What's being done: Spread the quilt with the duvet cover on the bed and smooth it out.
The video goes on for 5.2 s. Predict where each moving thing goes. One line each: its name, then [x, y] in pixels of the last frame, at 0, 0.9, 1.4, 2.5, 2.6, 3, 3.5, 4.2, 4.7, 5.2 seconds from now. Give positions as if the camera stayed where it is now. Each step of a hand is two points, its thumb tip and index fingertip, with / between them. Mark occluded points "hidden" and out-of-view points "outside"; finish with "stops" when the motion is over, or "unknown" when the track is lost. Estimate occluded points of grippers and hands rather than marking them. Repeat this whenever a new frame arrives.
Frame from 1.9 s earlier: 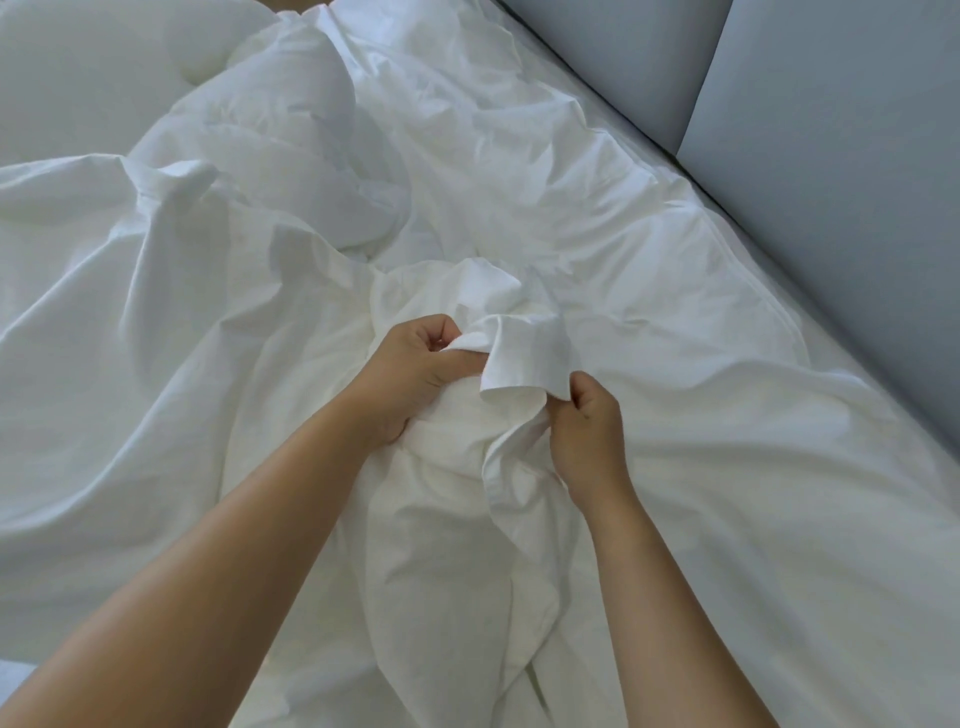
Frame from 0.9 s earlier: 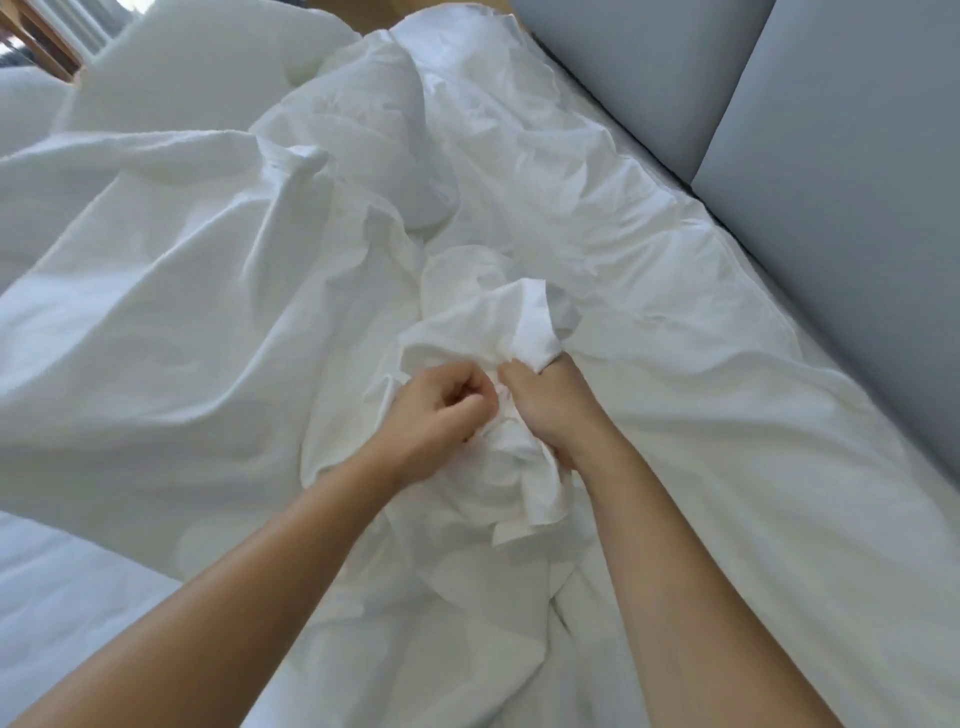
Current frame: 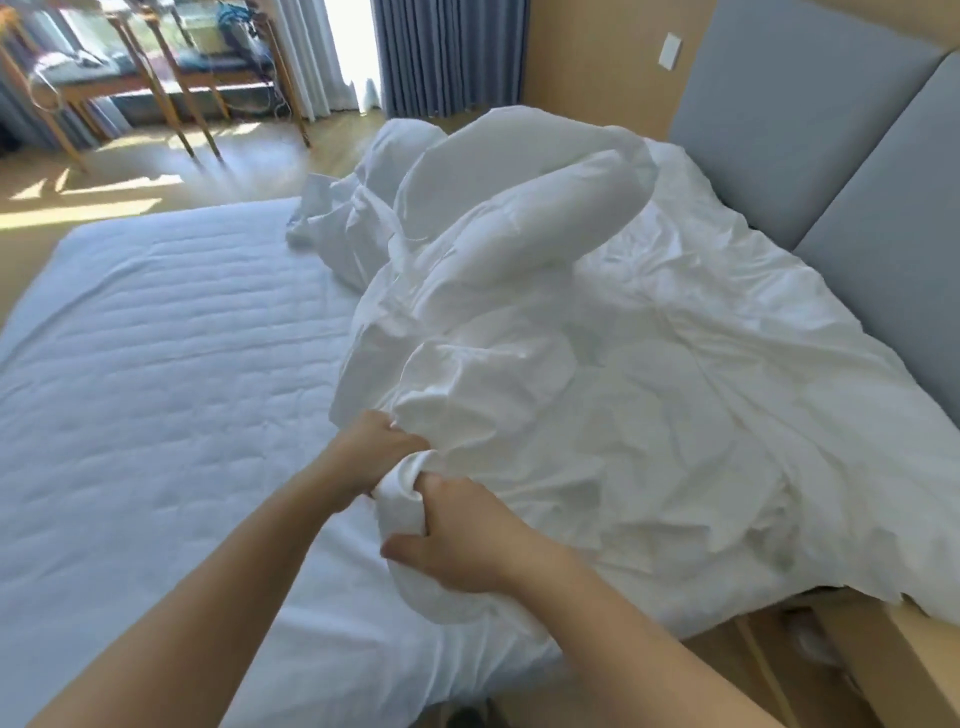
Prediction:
white duvet cover: [645, 390] outside outside outside outside outside outside [221, 323] [131, 329] [164, 299]
white padded quilt: [518, 203] [518, 203] [518, 203] [518, 203] [518, 203] [270, 327] [364, 421] stops
left hand: [419, 453]/[403, 451] outside [11, 646]/outside outside outside [37, 371]/[56, 372] [204, 322]/[229, 320] [184, 293]/[188, 294] [82, 322]/[84, 324] [114, 283]/[121, 285]
right hand: [379, 532]/[388, 475] outside outside outside outside outside/[18, 365] [182, 342]/[209, 333] [146, 319]/[136, 338] [61, 363]/[36, 364] [111, 293]/[137, 291]

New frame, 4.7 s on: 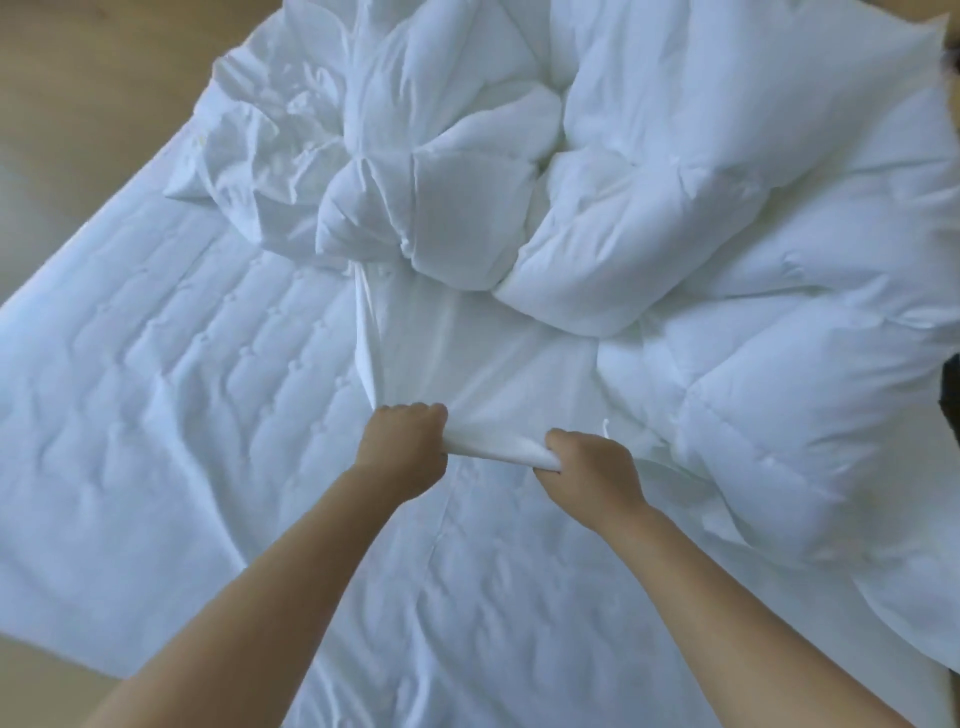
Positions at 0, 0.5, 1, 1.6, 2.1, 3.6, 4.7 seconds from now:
white duvet cover: [480, 368] [439, 311] [402, 271] [375, 190] [306, 30] [270, 74] [189, 128]
white padded quilt: [690, 240] [690, 240] [690, 240] [690, 240] [690, 240] [594, 357] [527, 460]
left hand: [432, 427]/[436, 426] [412, 333]/[405, 335] [296, 164]/[266, 143] [312, 153]/[322, 108] [276, 144]/[271, 136] [213, 315]/[204, 286] outside
right hand: [540, 452]/[568, 464] [410, 356]/[426, 322] [444, 226]/[437, 227] [421, 119]/[428, 107] [355, 175]/[338, 159] [214, 240]/[221, 140] outside/[35, 302]

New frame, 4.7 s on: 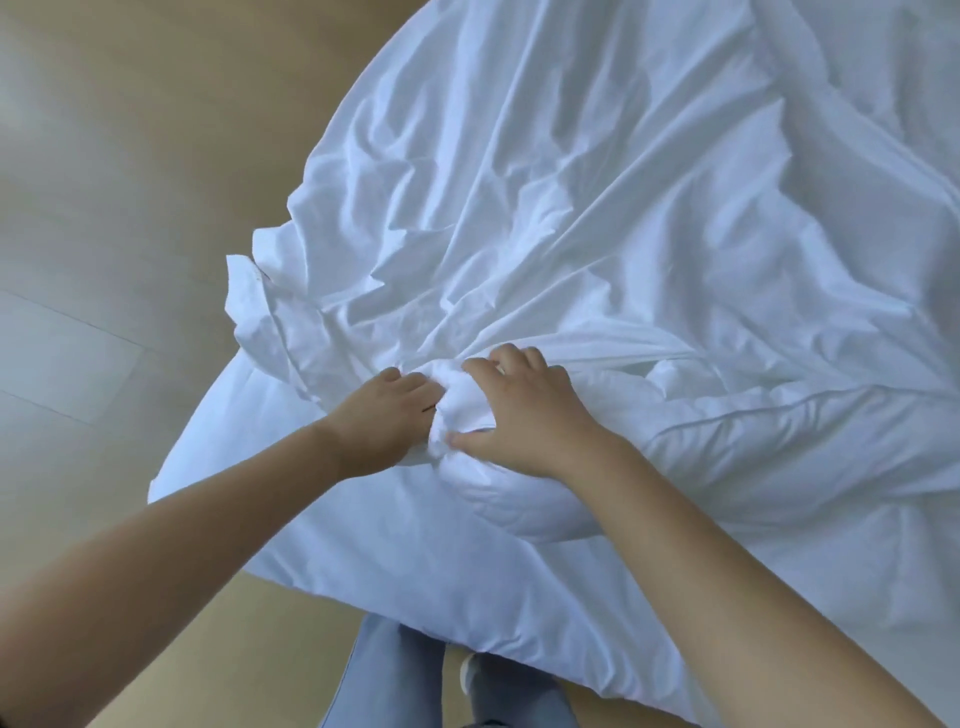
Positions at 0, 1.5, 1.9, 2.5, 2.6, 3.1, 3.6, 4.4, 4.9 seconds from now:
white duvet cover: [600, 195] [563, 248] [826, 388] [809, 365] [796, 356] [807, 318] [762, 338] [902, 328] outside
white padded quilt: [690, 458] [604, 520] [907, 678] [886, 614] [878, 601] [850, 542] [858, 563] [639, 604] [639, 604]
left hand: [386, 435]/[405, 436] [417, 432]/[409, 445] [587, 460]/[560, 472] [516, 490]/[514, 471] [531, 486]/[531, 460] [438, 395]/[471, 383] [562, 578]/[519, 576] [795, 503]/[825, 451] outside
right hand: [449, 424]/[460, 358] [452, 409]/[455, 401] [566, 517]/[639, 550] [590, 605]/[637, 646] [580, 604]/[607, 589] [623, 492]/[602, 485] [580, 504]/[555, 492] [925, 458]/[948, 441] outside

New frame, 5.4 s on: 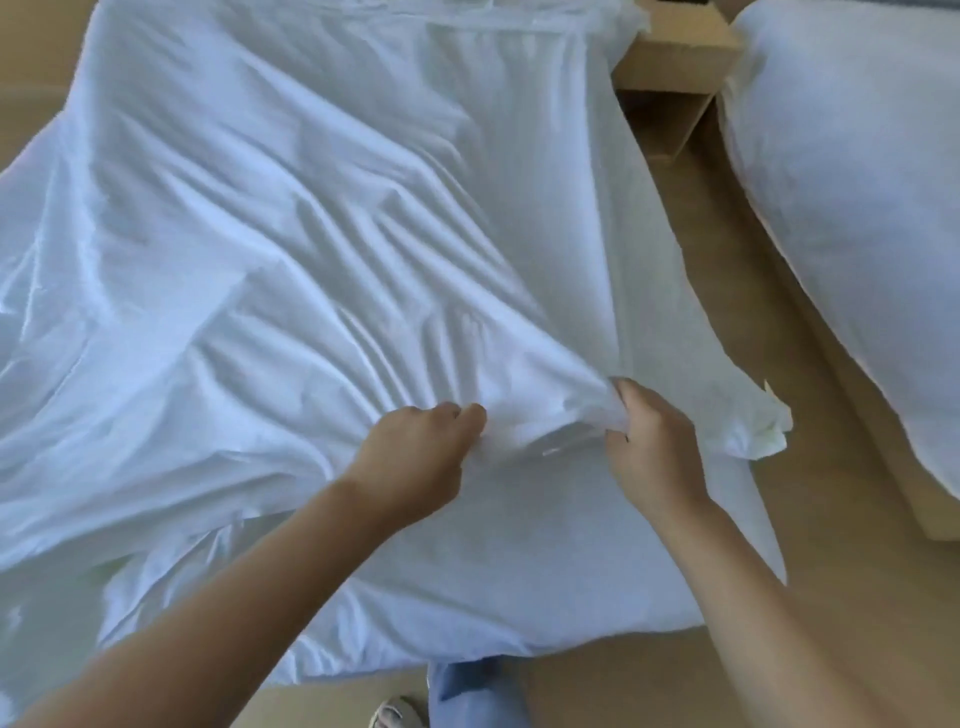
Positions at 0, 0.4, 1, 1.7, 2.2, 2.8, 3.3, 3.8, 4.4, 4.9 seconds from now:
white duvet cover: [360, 270] [377, 301] [444, 321] [542, 332] [702, 240] [581, 308] [644, 325] [571, 344] [513, 367] [455, 343]
white padded quilt: [165, 578] [165, 578] [165, 578] [491, 469] [640, 419] hidden hidden [548, 500] [239, 605] [239, 605]
left hand: [427, 447]/[456, 429] [424, 525]/[452, 468] [503, 532]/[514, 505] [626, 415]/[593, 427] [749, 367]/[770, 357] [647, 436]/[648, 451] [757, 461]/[768, 462] [554, 462]/[563, 438] [581, 495]/[579, 496] [374, 584]/[373, 584]
right hand: [623, 427]/[605, 394] [680, 525]/[663, 508] [618, 538]/[625, 510] [671, 389]/[664, 385] [956, 329]/[931, 327] [756, 408]/[755, 399] [850, 398]/[818, 376] [735, 425]/[736, 415] [680, 513]/[672, 516] [511, 537]/[523, 523]

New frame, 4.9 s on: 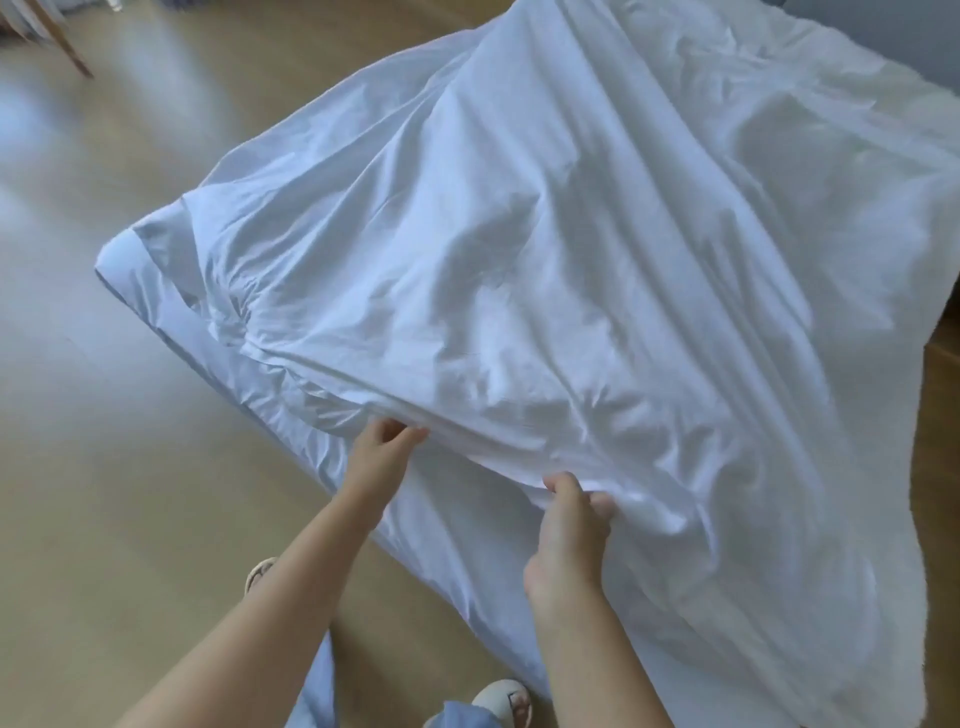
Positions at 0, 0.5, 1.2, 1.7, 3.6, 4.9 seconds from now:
white duvet cover: [615, 300] [385, 183] [320, 134] [370, 130] [312, 112] [326, 102]
left hand: [421, 425]/[420, 427] [222, 281]/[205, 296] [212, 221]/[201, 225] [214, 165]/[174, 192] [208, 151]/[206, 137] [222, 175]/[227, 177]
right hand: [541, 474]/[556, 480] [222, 307]/[262, 278] [242, 204]/[244, 219] [294, 170]/[301, 184] [239, 126]/[270, 132] [230, 96]/[238, 125]

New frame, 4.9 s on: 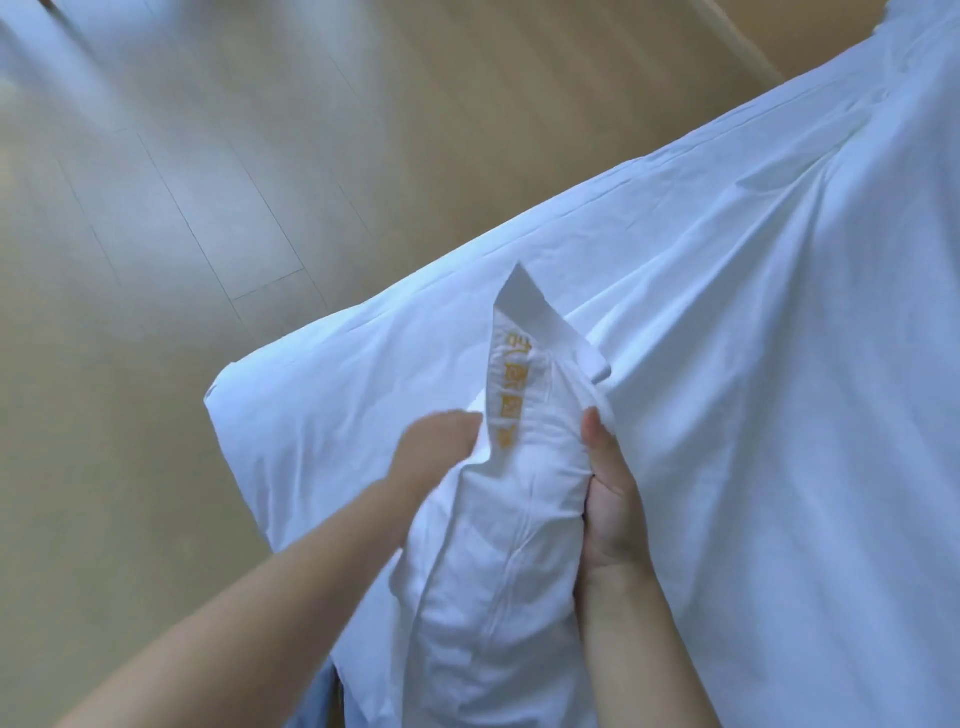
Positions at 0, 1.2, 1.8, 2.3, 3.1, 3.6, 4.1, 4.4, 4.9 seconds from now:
white duvet cover: [735, 435] [665, 453] [359, 416] [459, 434] [554, 558] [577, 535] [599, 408] [605, 386] [679, 377]
left hand: [450, 399]/[451, 392] [182, 496]/[241, 383] [13, 462]/[33, 452] [223, 460]/[219, 407] [283, 587]/[253, 590] [381, 424]/[382, 419] [446, 313]/[469, 282] [480, 301]/[512, 286] [553, 348]/[581, 347]
right hand: [567, 398]/[525, 377] [437, 363]/[441, 448] [98, 407]/[136, 430] [326, 467]/[398, 480] outside [385, 563]/[433, 533] [437, 344]/[511, 369] [473, 379]/[493, 377] [579, 439]/[664, 481]

